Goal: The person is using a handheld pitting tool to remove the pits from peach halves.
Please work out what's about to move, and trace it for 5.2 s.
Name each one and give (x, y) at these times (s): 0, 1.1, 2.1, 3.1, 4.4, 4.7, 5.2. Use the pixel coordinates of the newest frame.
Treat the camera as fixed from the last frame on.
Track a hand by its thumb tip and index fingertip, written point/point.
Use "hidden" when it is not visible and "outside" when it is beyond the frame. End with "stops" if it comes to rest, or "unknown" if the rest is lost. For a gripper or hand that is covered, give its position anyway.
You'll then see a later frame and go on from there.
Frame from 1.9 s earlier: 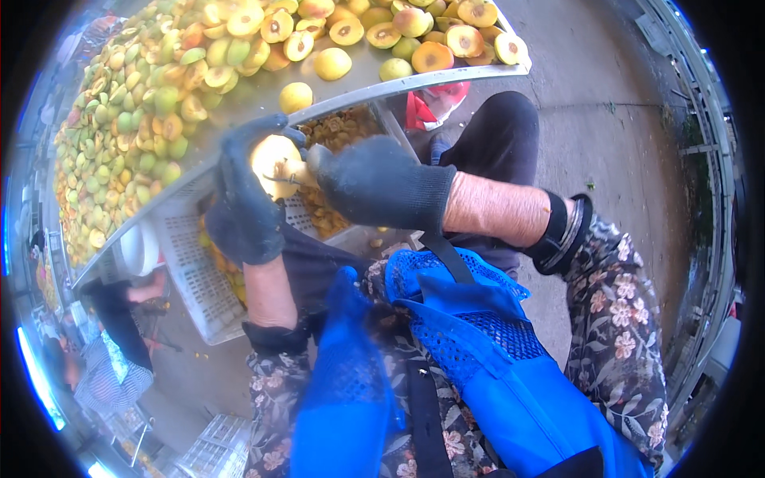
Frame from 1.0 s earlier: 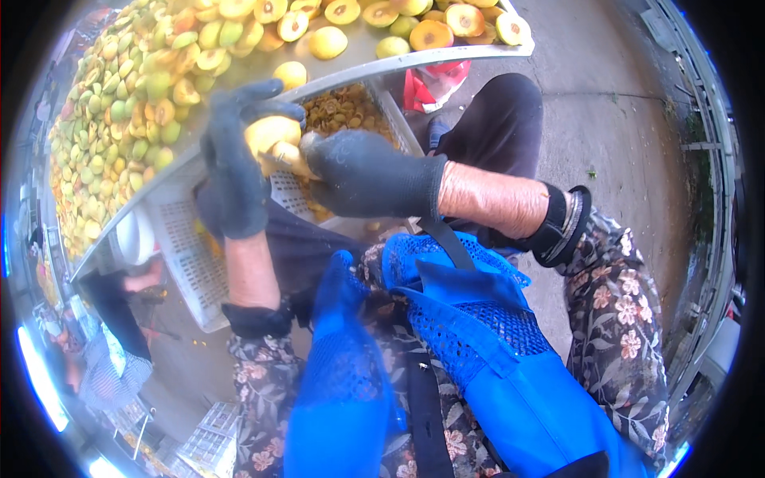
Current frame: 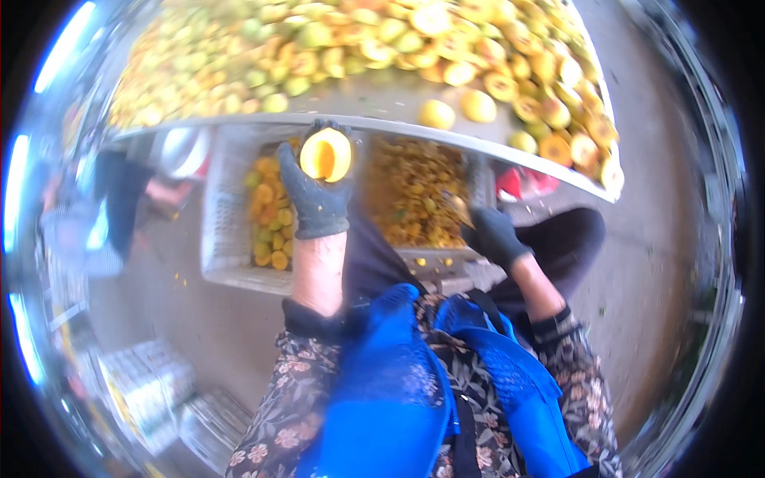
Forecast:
wooden-handled pitting tool: (459, 209) (481, 244) (446, 183) (446, 195) (442, 200) (438, 199) (486, 238)
yellow peach half: (436, 116) (444, 116) (404, 149) (411, 162) (424, 165) (422, 165) (290, 172)
left hand: (278, 146)/(314, 123) (461, 125)/(453, 93) (389, 117)/(405, 100) (407, 154)/(402, 135) (370, 114)/(443, 123) (374, 131)/(437, 136) (291, 154)/(285, 145)
right hand: (463, 227)/(470, 219) (475, 252)/(477, 255) (437, 201)/(459, 191) (454, 219)/(461, 204) (445, 234)/(442, 223) (441, 228)/(445, 202) (483, 255)/(490, 250)

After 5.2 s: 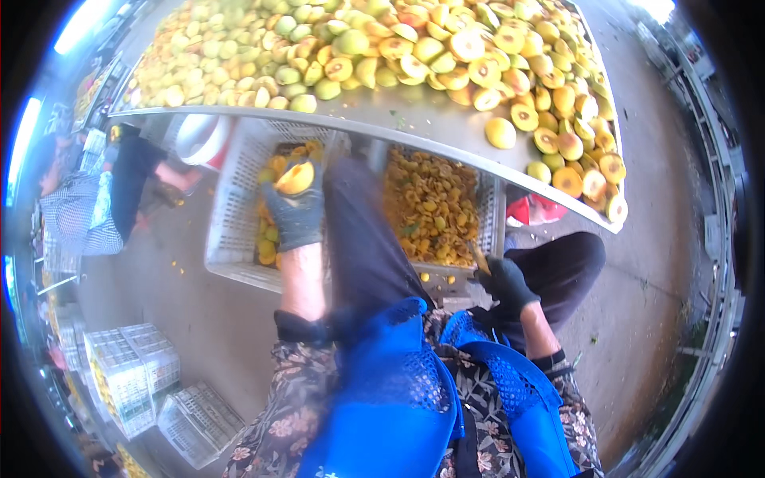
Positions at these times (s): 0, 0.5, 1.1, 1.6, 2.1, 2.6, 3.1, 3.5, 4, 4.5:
wooden-handled pitting tool: (480, 259) (474, 267) (499, 209) (464, 206) (445, 224) (454, 233) (466, 229) (444, 239) (485, 268) (541, 214)
yellow peach half: (500, 133) (498, 126) (482, 155) (467, 189) (484, 207) (493, 211) (434, 178) (303, 170) hidden hidden
yellow peach half: (524, 116) (524, 116) (524, 116) (524, 116) (524, 116) (524, 116) (524, 116) (524, 116) (520, 112) (518, 171)
left hand: (298, 161)/(292, 152) (490, 134)/(492, 105) (491, 163)/(475, 126) (445, 174)/(444, 151) (459, 165)/(464, 152) (471, 143)/(486, 162) (375, 129)/(424, 128) (282, 145)/(288, 132) (521, 118)/(518, 102) (504, 192)/(517, 137)
right hand: (476, 275)/(483, 271) (469, 277)/(475, 276) (490, 225)/(509, 225) (485, 230)/(488, 220) (448, 254)/(453, 236) (454, 265)/(453, 265) (470, 243)/(476, 231) (449, 257)/(456, 250) (482, 285)/(491, 279) (530, 220)/(521, 222)

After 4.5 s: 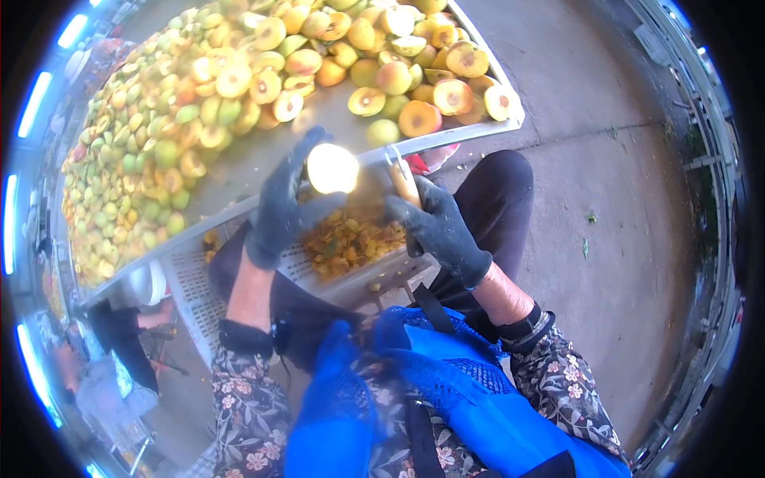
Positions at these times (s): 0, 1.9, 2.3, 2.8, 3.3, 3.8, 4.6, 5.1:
wooden-handled pitting tool: (403, 182) (278, 280) (285, 279) (280, 271) (296, 266) (375, 230) (400, 243) (387, 247)
yellow peach half: (332, 168) (246, 262) (251, 266) (249, 254) (264, 242) (205, 290) hidden hidden
left hand: (342, 193)/(316, 131) (212, 254)/(224, 224) (193, 248)/(231, 212) (183, 257)/(218, 215) (222, 242)/(237, 223) (182, 297)/(182, 275) (259, 62)/(243, 54) (267, 110)/(262, 89)
right hand: (388, 201)/(388, 204) (286, 313)/(294, 313) (299, 300)/(300, 282) (292, 313)/(284, 295) (300, 298)/(296, 287) (375, 245)/(383, 232) (398, 256)/(401, 248) (389, 264)/(396, 254)

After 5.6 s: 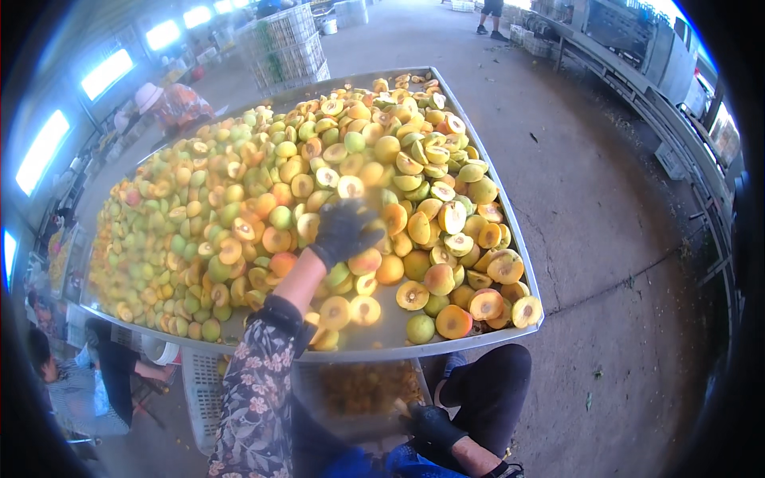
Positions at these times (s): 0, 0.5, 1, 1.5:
wooden-handled pitting tool: (402, 409) (403, 392) (404, 369) (357, 404)
yellow peach half: hidden (346, 254) (350, 380) (340, 400)
left hand: (377, 233)/(374, 213) (347, 259)/(357, 238) (345, 380)/(345, 359) (344, 418)/(323, 386)
right hand: (400, 421)/(408, 413) (398, 417)/(404, 413) (389, 385)/(392, 362) (350, 416)/(356, 399)

